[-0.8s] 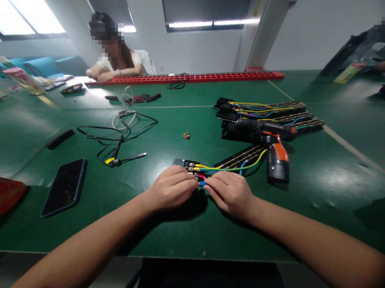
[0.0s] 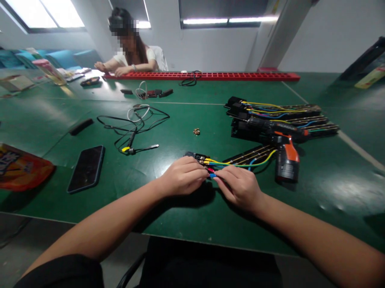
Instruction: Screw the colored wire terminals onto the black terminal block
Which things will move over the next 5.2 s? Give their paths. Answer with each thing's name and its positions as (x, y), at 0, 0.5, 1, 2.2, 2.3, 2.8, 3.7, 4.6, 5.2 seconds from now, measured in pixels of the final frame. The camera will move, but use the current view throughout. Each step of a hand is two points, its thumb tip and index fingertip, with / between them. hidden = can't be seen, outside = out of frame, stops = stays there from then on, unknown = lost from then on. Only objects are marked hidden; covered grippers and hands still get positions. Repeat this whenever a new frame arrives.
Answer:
left hand: (204, 177)/(210, 177) (201, 175)/(206, 157) (197, 170)/(207, 154) (190, 167)/(198, 161) (190, 167)/(197, 162) (190, 167)/(197, 164) (191, 168)/(197, 166) stops
right hand: (216, 179)/(216, 176) (218, 177)/(217, 173) (220, 170)/(219, 168) (221, 171)/(219, 169) (220, 170)/(219, 170) stops

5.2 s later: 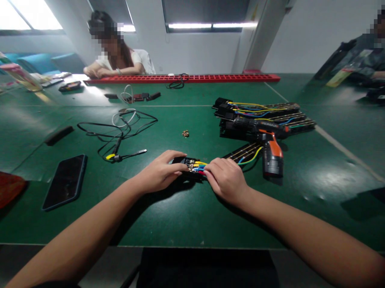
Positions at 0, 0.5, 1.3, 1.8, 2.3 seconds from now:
black and orange cordless screwdriver: (269, 140) (269, 140) (269, 138) (269, 141) (279, 140)
right hand: (206, 171)/(207, 172) (206, 173)/(207, 172) (258, 137)/(277, 121) (263, 143)/(266, 151) (278, 133)/(278, 140)

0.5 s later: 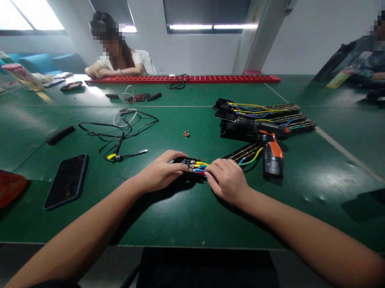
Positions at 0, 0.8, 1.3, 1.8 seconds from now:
black and orange cordless screwdriver: (269, 141) (269, 138) (270, 141) (279, 141)
right hand: (206, 173)/(208, 172) (259, 137)/(277, 122) (263, 144)/(267, 151) (278, 134)/(279, 141)

